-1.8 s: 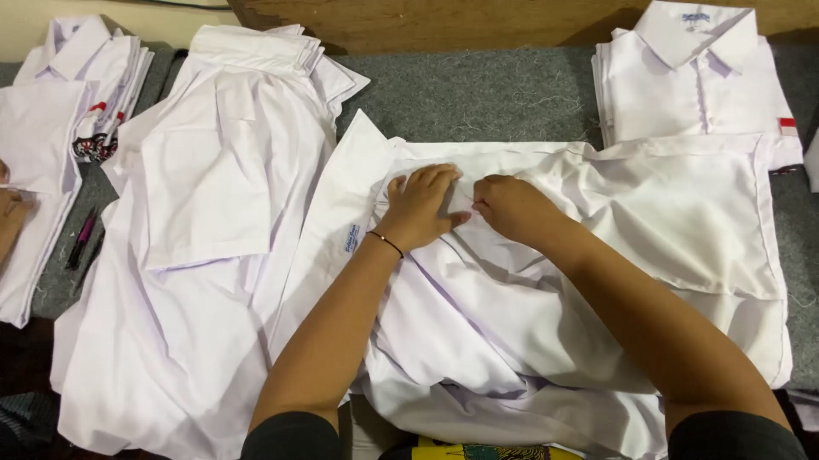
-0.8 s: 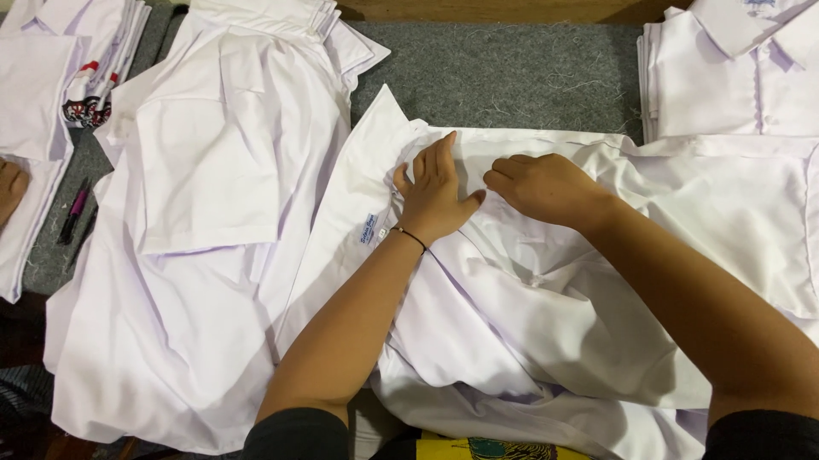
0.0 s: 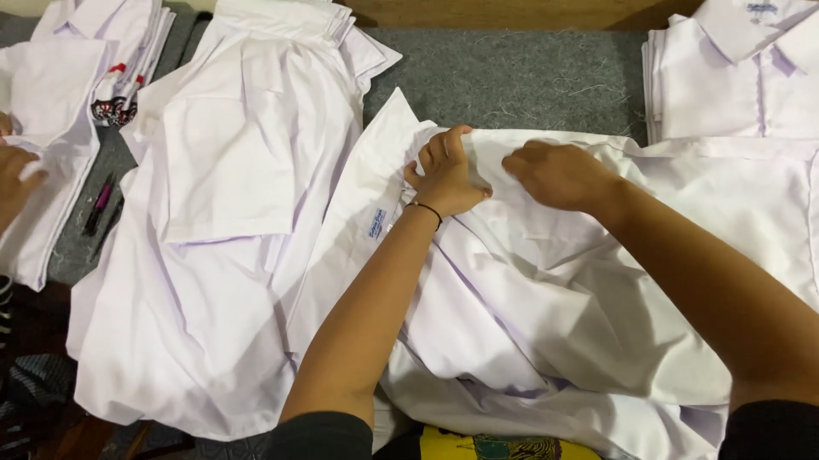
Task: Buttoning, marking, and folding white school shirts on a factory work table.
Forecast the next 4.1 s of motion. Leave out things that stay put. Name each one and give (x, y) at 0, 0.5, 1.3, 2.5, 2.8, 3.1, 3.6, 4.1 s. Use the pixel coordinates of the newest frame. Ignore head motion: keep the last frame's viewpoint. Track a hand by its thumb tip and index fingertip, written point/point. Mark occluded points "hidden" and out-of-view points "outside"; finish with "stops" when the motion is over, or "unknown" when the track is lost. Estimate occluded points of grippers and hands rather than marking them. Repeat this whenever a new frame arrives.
white school shirt with pocket badge: (561, 271) (558, 272) (558, 278) (568, 284) (552, 284) (536, 281) (556, 286) (562, 284)
left hand: (486, 196)/(469, 136) (472, 165)/(460, 134) (474, 169)/(470, 147) (358, 134)/(348, 136) (321, 132)/(313, 123) (360, 158)/(357, 121) (584, 212)/(584, 183) (584, 215)/(583, 183)
right hand: (522, 173)/(521, 171) (549, 99)/(560, 108) (604, 104)/(603, 107) outside outside (815, 206)/outside (804, 155)/(805, 168) outside

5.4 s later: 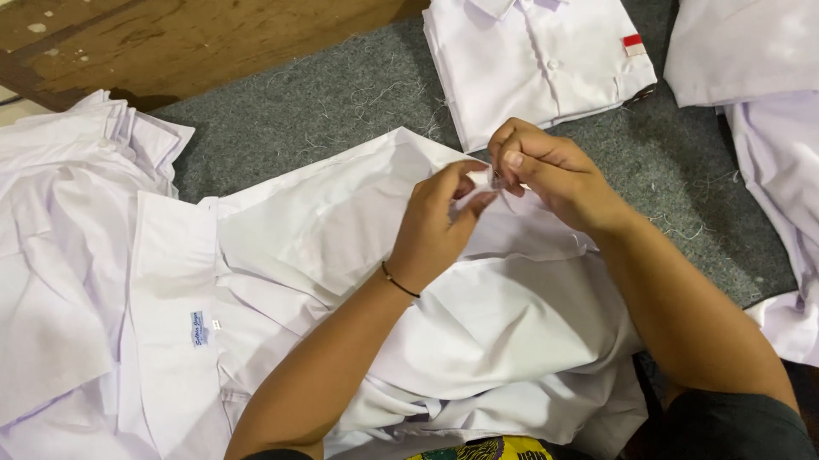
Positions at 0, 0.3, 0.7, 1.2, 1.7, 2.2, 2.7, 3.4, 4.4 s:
white school shirt with pocket badge: (409, 307) (404, 304) (394, 296) (391, 298) stops
left hand: (493, 193)/(484, 172) (459, 185)/(471, 189) (458, 190)/(464, 208) (453, 192)/(462, 204) (459, 195)/(469, 200) (455, 194)/(464, 205) (450, 193)/(461, 201) (454, 190)/(464, 197) (455, 193)/(466, 196)
right hand: (507, 159)/(508, 187) (503, 164)/(499, 190) (487, 203)/(497, 168) (477, 186)/(473, 191) (466, 200)/(468, 194) (474, 185)/(478, 185) (481, 176)/(494, 187) (464, 189)/(458, 173) (478, 179)/(484, 167)

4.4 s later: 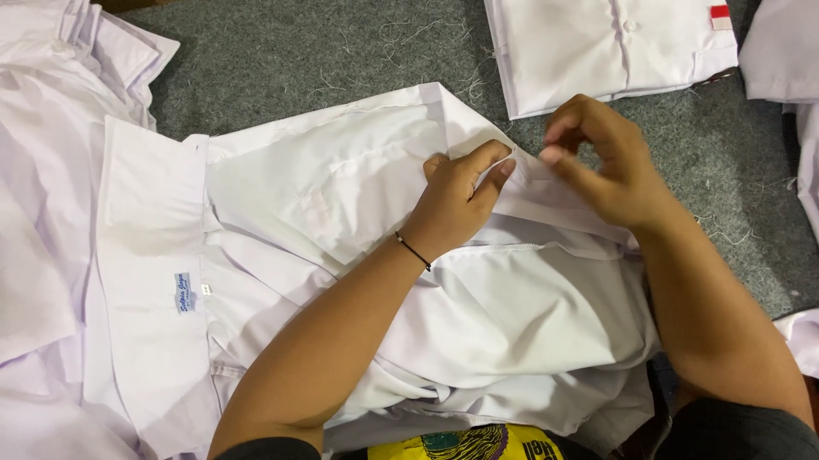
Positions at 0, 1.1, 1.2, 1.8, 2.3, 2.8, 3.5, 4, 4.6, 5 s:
white school shirt with pocket badge: (412, 284) (411, 285) (411, 285) (412, 284) (425, 269) (440, 264) (417, 263) (412, 284) stops
left hand: (504, 166)/(515, 170) (506, 163)/(507, 173) (507, 162)/(511, 172) (508, 160)/(516, 165) (494, 162)/(507, 132) (161, 204)/(82, 150) (65, 163)/(49, 154) (432, 301)/(442, 258) (408, 289)/(430, 274) (405, 290)/(427, 271)
right hand: (544, 154)/(550, 140) (517, 163)/(519, 166) (516, 158)/(516, 158) (541, 122)/(527, 121) (647, 62)/(648, 90) (703, 84)/(725, 104) (731, 59)/(740, 52) (543, 253)/(535, 241) (550, 250)/(546, 235) (530, 226)/(528, 217)

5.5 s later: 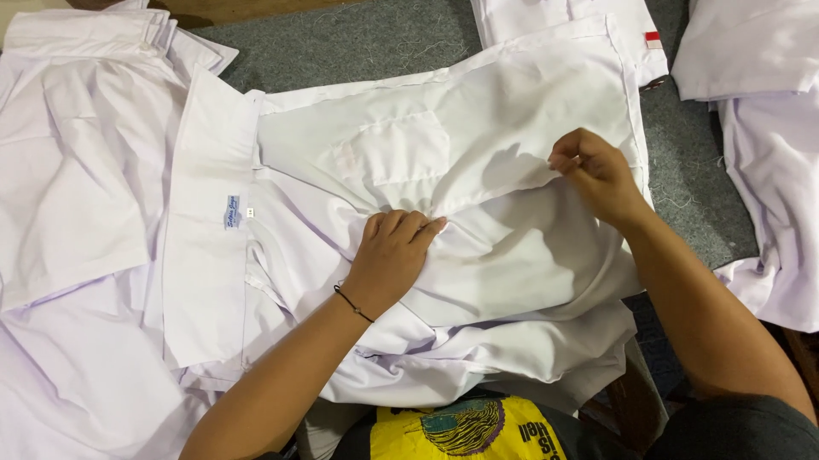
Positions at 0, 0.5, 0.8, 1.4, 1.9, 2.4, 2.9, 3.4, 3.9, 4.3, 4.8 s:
left hand: (421, 240)/(439, 226) (420, 239)/(439, 225) (419, 240)/(438, 226) (420, 241)/(438, 227) (420, 240)/(438, 228) (420, 240)/(436, 228) (414, 236)/(440, 223) (417, 236)/(443, 222) (414, 241)/(440, 230) (398, 264)/(427, 252) (222, 192)/(135, 152)
right hand: (555, 156)/(554, 155) (536, 177)/(533, 166) (504, 194)/(503, 186) (536, 176)/(532, 169) (503, 195)/(500, 189) (527, 176)/(525, 171) (680, 133)/(674, 122) (658, 136)/(662, 145) (659, 150)/(670, 162) (658, 152)/(665, 166) (670, 143)/(675, 154)

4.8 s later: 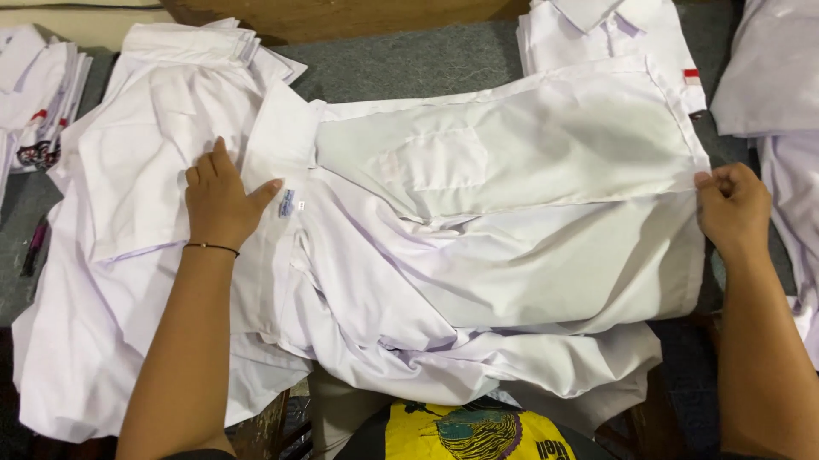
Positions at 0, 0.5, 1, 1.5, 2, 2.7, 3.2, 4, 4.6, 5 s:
left hand: (280, 182)/(215, 141) (224, 158)/(202, 130) (257, 183)/(238, 144) (267, 198)/(268, 173) (345, 230)/(355, 201) (342, 261)/(343, 262) (399, 252)/(413, 240) (379, 241)/(376, 241) (360, 242)/(356, 239) (296, 176)/(268, 139)
right hand: (703, 174)/(709, 186) (738, 132)/(742, 144) (694, 160)/(706, 166) (656, 177)/(679, 150) (511, 234)/(505, 222) (525, 257)/(523, 261) (502, 263)/(485, 231) (427, 226)/(423, 219) (452, 193)/(436, 192) (628, 122)/(629, 109)

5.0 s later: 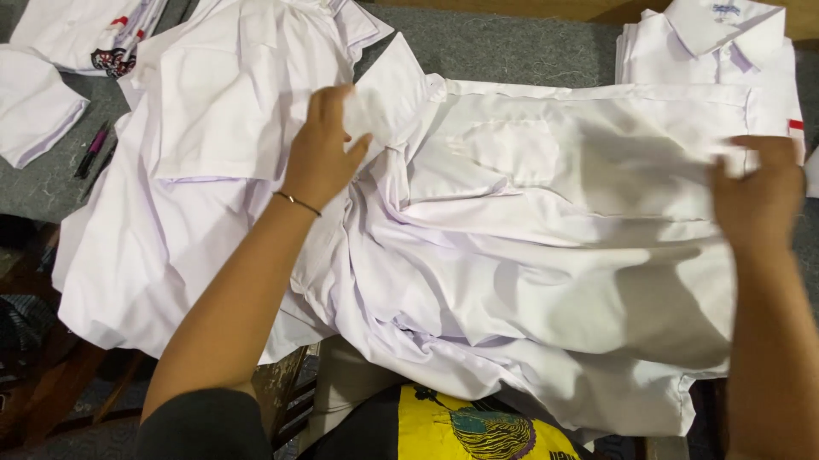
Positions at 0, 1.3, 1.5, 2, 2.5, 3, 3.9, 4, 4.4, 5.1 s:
white school shirt with pocket badge: (527, 243) (534, 244) (534, 274) (524, 276) (542, 275) (550, 231) (526, 258) (524, 258) (510, 270) (518, 269)
left hand: (369, 138)/(353, 94) (286, 111)/(285, 106) (298, 205)/(313, 211) (329, 159)/(334, 146) (412, 120)/(391, 131) (356, 54)/(351, 49) (300, 195)/(295, 175) (293, 204)/(287, 188) (311, 238)/(292, 220) (358, 147)/(343, 132)

